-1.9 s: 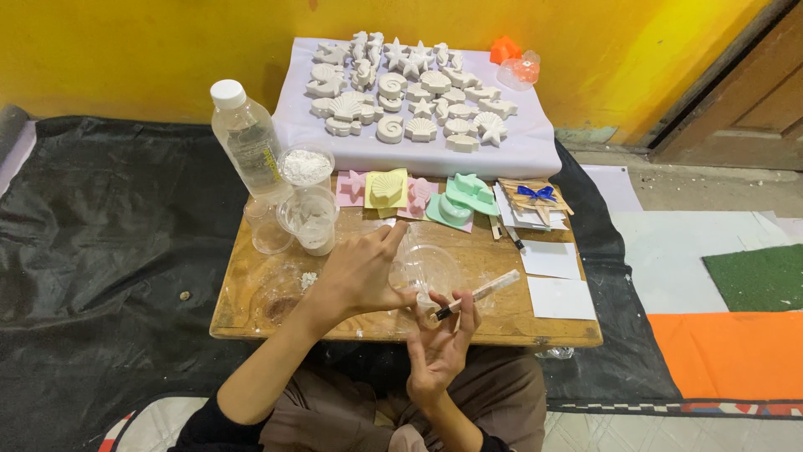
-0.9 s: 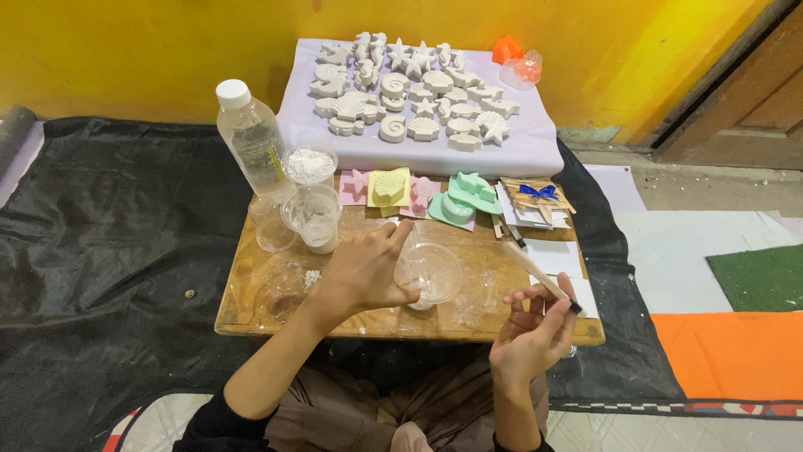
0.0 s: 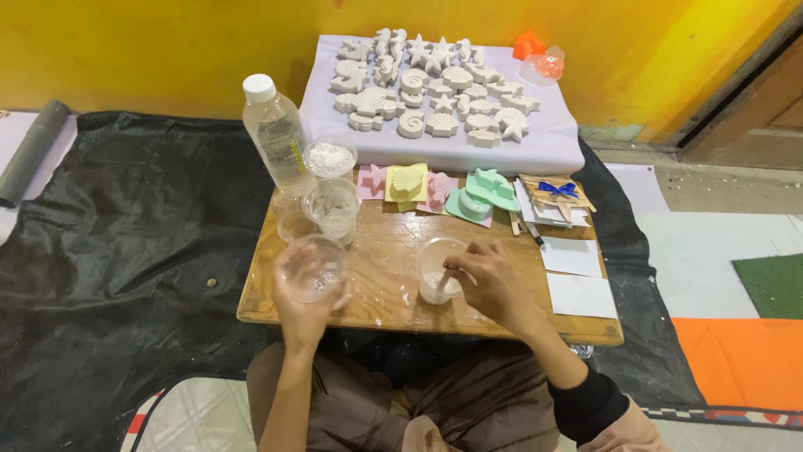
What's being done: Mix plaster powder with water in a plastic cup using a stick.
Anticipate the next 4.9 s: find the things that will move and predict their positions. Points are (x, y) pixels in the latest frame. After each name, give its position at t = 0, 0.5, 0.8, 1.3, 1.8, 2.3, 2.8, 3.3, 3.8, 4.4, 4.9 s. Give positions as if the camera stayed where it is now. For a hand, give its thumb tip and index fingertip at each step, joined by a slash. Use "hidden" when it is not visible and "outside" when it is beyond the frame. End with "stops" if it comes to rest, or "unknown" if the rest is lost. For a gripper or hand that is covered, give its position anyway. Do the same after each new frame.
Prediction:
clear plastic cup with water: (312, 270) (280, 245) stops
wooden stirring stick with black tip: (445, 279) (445, 285) (439, 283) (438, 271) (436, 265) (435, 266) (434, 269) (437, 271) (437, 278) stops
left hand: (355, 281)/(303, 242) (312, 245)/(254, 223) (316, 268)/(240, 256) (472, 294)/(461, 248) (460, 307)/(466, 249) (454, 310)/(462, 248) (457, 314)/(465, 250) (453, 315)/(464, 251) (454, 313)/(463, 259) (448, 313)/(460, 264) (451, 301)/(466, 261)
right hand: (452, 271)/(450, 269) (452, 274)/(446, 274) (449, 272)/(445, 269) (443, 263)/(441, 266) (446, 265)/(444, 265) (449, 268)/(451, 272) (447, 273)/(452, 276) (447, 274)/(450, 273) (439, 271)/(447, 277) stops

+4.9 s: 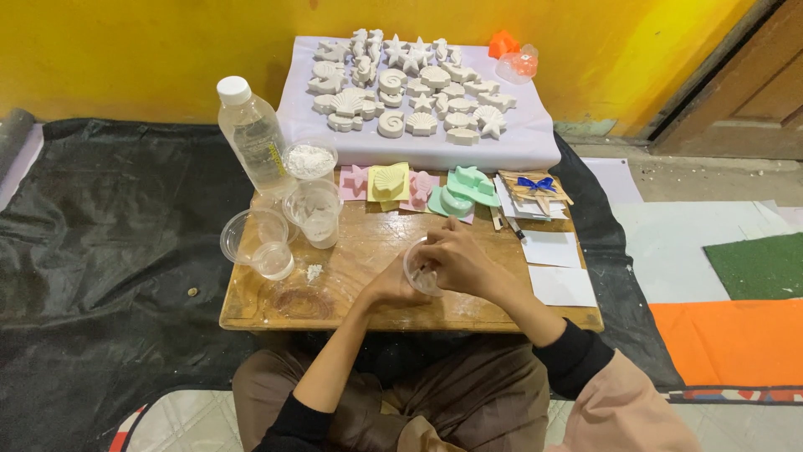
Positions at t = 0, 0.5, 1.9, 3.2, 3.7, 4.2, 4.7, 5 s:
clear plastic mixing cup with plaster paste: (423, 267) (425, 273) (430, 303) (430, 300) (427, 298) (424, 295) (434, 292) (434, 294)
wooden stirring stick with black tip: (419, 271) (422, 275) (437, 293) (432, 288) (432, 294) (426, 290) (435, 289) (439, 282)
left hand: (435, 288)/(447, 249) (442, 311)/(445, 258) (451, 295)/(432, 272) (440, 282)/(426, 274) (441, 283)/(421, 274) (448, 290)/(421, 266) (449, 292)/(427, 266) (451, 295)/(429, 268)
right hand: (419, 263)/(426, 267) (427, 267)/(431, 276) (453, 286)/(437, 288) (435, 291)/(432, 296) (438, 296)/(431, 301) (436, 294)/(427, 299) (459, 287)/(449, 298) (451, 286)/(443, 293)

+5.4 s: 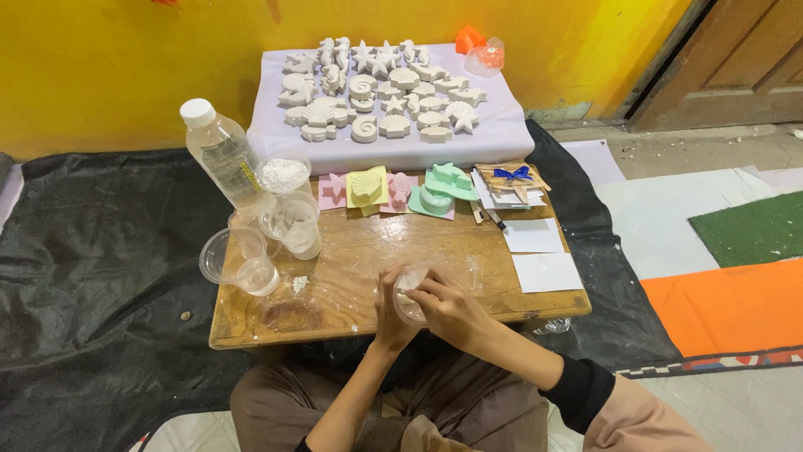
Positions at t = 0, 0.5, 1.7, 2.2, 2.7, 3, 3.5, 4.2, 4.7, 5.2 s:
wooden stirring stick with black tip: (406, 293) (420, 283) (415, 284) (413, 287) (410, 290) (408, 292) (414, 281) (407, 293) (412, 278) (411, 296)
left hand: (434, 297)/(406, 272) (431, 295)/(410, 273) (426, 295)/(407, 273) (424, 290)/(408, 273) (431, 295)/(415, 278) (437, 298)/(409, 272) (442, 302)/(412, 273) (437, 299)/(408, 273) (436, 306)/(411, 271) (433, 314)/(424, 269)
right hand: (412, 292)/(407, 297) (434, 292)/(427, 295) (428, 298)/(429, 300) (427, 297)/(432, 303) (439, 303)/(436, 321) (415, 296)/(426, 304) (418, 295)/(423, 293) (411, 294)/(412, 296) (424, 281)/(415, 279) (422, 298)/(420, 300)

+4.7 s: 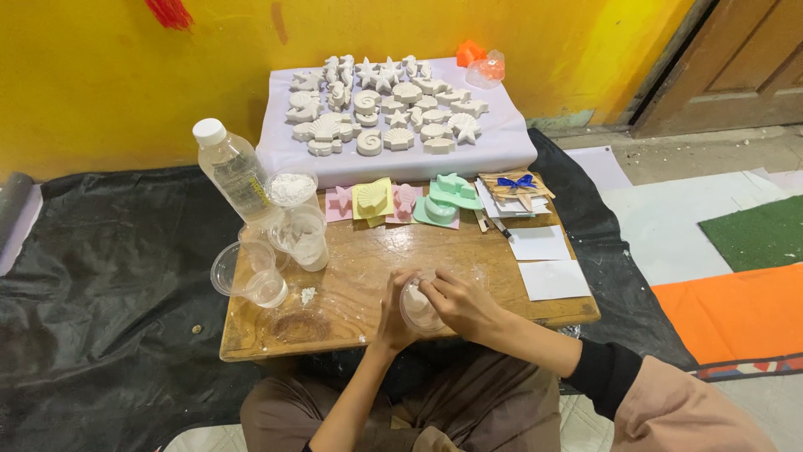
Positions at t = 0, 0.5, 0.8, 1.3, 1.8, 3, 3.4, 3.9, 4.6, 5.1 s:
clear plastic mixing cup with plaster paste: (422, 303) (422, 305) (426, 303) (434, 303) (430, 294) (433, 300) (433, 303) (428, 303) (414, 300) (404, 292)
wooden stirring stick with black tip: (418, 284) (418, 302) (421, 295) hidden hidden (434, 292) (430, 281) (423, 286) (424, 282) (427, 279)
left hand: (443, 312)/(417, 277) (440, 319)/(430, 274) (439, 321)/(430, 276) (445, 316)/(436, 275) (435, 307)/(429, 269) (436, 301)/(428, 272) (444, 303)/(427, 274) (442, 301)/(424, 275) (436, 296)/(401, 271) (430, 310)/(439, 264)
right hand: (430, 286)/(421, 285) (428, 303)/(426, 305) (434, 303)/(428, 300) (447, 301)/(441, 297) (432, 282)/(418, 285) (450, 289)/(441, 290) (444, 281)/(433, 282) (438, 287)/(426, 284) (455, 288)/(446, 287) (446, 257)/(443, 260)

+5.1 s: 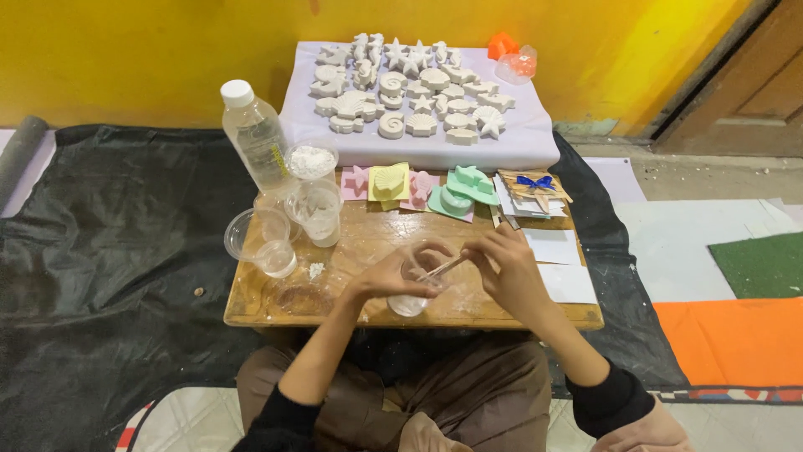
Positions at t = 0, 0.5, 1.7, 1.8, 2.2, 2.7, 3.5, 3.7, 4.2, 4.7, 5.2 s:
clear plastic mixing cup with plaster paste: (417, 280) (421, 287) (434, 303) (437, 300) (435, 303) (440, 305) (436, 300) stops
wooden stirring stick with black tip: (442, 269) (443, 258) (435, 283) (439, 282) (432, 301) (444, 297) (438, 290) (427, 295) (429, 297) (437, 299) (434, 290)
left hand: (441, 301)/(454, 256) (426, 275)/(465, 252) (455, 332)/(458, 270) (454, 324)/(456, 269) (446, 317)/(446, 269) (449, 309)/(447, 269) (444, 297)/(433, 268) stops
right hand: (464, 249)/(461, 252) (462, 240)/(461, 245) (442, 290)/(436, 286) (446, 289)/(443, 286) (438, 300)/(441, 306) (454, 292)/(449, 298) (447, 293)/(447, 298) (431, 297)/(434, 300) (441, 291)/(434, 300) (445, 289)/(443, 296) (447, 281)/(443, 291)

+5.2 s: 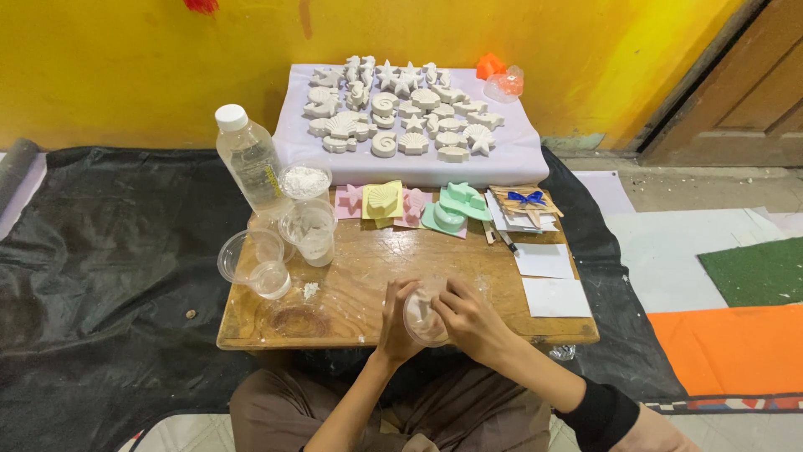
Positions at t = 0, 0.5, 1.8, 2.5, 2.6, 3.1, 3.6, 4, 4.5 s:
clear plastic mixing cup with plaster paste: (427, 315) (427, 316) (427, 319) (432, 311) (430, 309) (424, 278) (435, 261) stops
wooden stirring stick with black tip: (427, 309) (419, 302) (421, 316) (426, 312) (423, 306) (439, 288) (433, 262) stops
clear plastic cup partly filled with powder: (311, 232) (311, 232) (311, 232) (311, 232) (311, 232) (311, 232) (311, 232) (333, 214) (374, 268)
left hand: (439, 315)/(421, 285) (441, 314)/(419, 287) (445, 321)/(423, 289) (442, 316)/(424, 284) (443, 315)/(425, 283) (449, 292)/(415, 249) (355, 261)/(299, 245) (360, 221)/(307, 209) (402, 279)/(351, 249)
right hand: (439, 299)/(435, 310) (439, 295)/(430, 301) (429, 315)/(429, 320) (442, 308)/(437, 315) (431, 304)/(426, 312) (444, 261)/(444, 260) (513, 259)/(509, 266) (504, 265)/(502, 273) (414, 323)/(414, 295)

